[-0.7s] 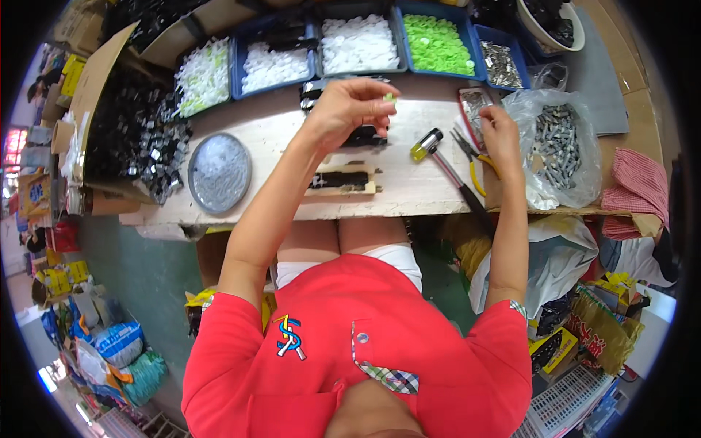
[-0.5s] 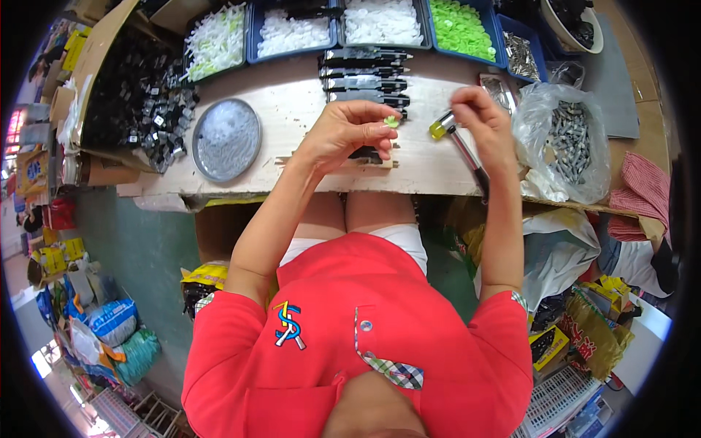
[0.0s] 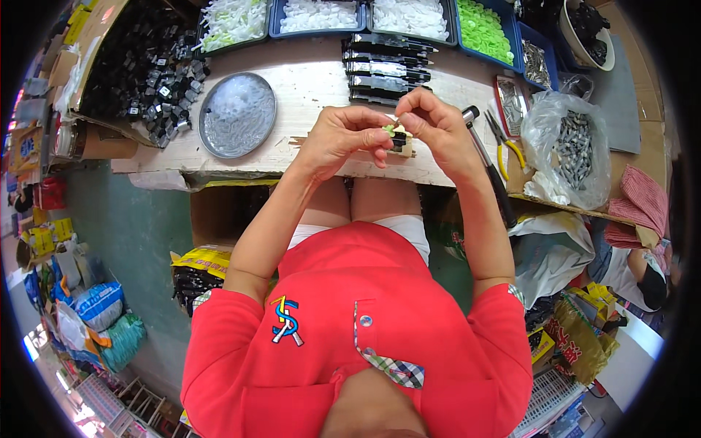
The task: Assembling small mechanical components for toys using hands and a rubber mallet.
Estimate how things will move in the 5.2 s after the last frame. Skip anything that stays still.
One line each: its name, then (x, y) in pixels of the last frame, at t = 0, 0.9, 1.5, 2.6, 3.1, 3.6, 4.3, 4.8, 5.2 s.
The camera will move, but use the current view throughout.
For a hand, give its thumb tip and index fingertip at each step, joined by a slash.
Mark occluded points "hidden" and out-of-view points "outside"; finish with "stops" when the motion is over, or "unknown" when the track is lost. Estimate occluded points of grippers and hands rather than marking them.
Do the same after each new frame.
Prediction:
small green plastic wheel: (389, 130) (376, 122) hidden hidden (351, 132) (351, 132) (351, 132) (351, 132) hidden
small white plastic piece: hidden hidden hidden hidden hidden (214, 8) (246, 76) (297, 108) (330, 118)
left hand: (384, 133)/(391, 125) (361, 126)/(361, 115) (355, 142)/(355, 137) (366, 142)/(367, 134) (272, 37)/(265, 23) (217, 10)/(215, 3) (251, 77)/(252, 73) (293, 107)/(292, 100) (325, 123)/(325, 115)
right hand: (400, 121)/(398, 117) (387, 132)/(388, 126) (378, 140)/(374, 134) (559, 163)/(567, 155) (556, 160)/(553, 151) (553, 148)/(554, 143) (570, 153)/(576, 148) (384, 135)/(387, 120) (368, 136)/(370, 122)

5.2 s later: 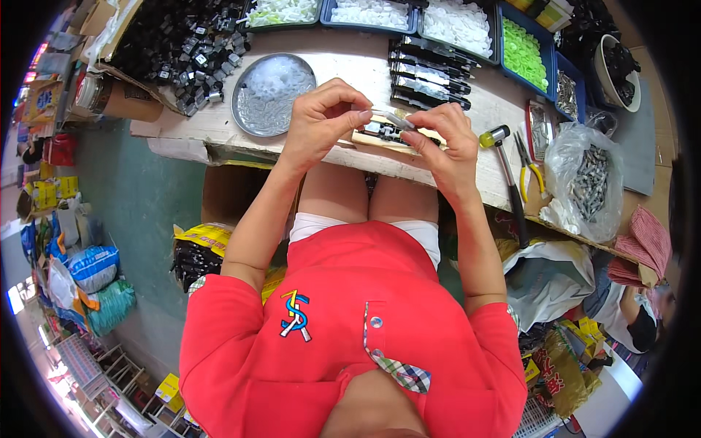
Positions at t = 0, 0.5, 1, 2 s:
small silver metal piece: (400, 122) (411, 138) (425, 141) (417, 137)
left hand: (367, 117)/(369, 109) (395, 139)/(400, 131) (397, 141)/(401, 126) (395, 142)/(391, 140)
right hand: (407, 137)/(412, 123) (424, 148)/(425, 133) (441, 147)/(442, 137) (440, 157)/(434, 151)

